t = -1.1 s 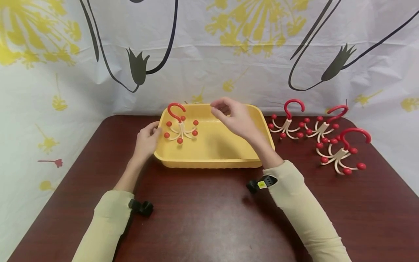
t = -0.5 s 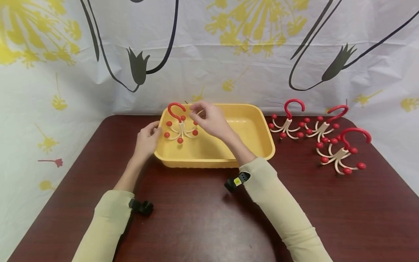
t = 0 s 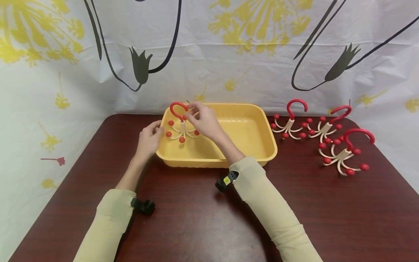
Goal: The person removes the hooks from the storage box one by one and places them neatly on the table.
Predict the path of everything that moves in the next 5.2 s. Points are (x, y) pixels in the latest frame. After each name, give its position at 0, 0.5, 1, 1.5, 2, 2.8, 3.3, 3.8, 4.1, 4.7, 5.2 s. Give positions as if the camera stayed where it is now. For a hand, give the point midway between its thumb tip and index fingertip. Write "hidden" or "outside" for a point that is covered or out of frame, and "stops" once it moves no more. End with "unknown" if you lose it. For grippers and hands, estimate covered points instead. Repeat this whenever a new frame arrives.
red and cream multi-prong hook: (183, 124) (183, 125) (188, 124) (200, 116) (218, 112) (252, 110) (272, 115) (291, 122) (299, 127) (304, 138) (301, 144)
right hand: (190, 112) (186, 111) (190, 109) (203, 101) (223, 98) (263, 97) (291, 102) (312, 109) (319, 114) (325, 127) (320, 132)

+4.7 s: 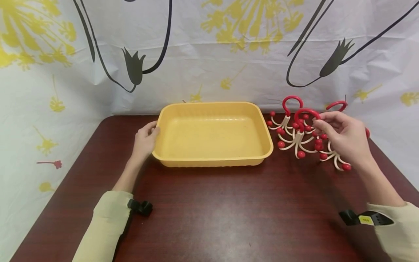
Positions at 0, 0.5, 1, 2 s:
red and cream multi-prong hook: (299, 135) (297, 141) stops
right hand: (319, 123) (315, 129) (317, 132) (323, 130)

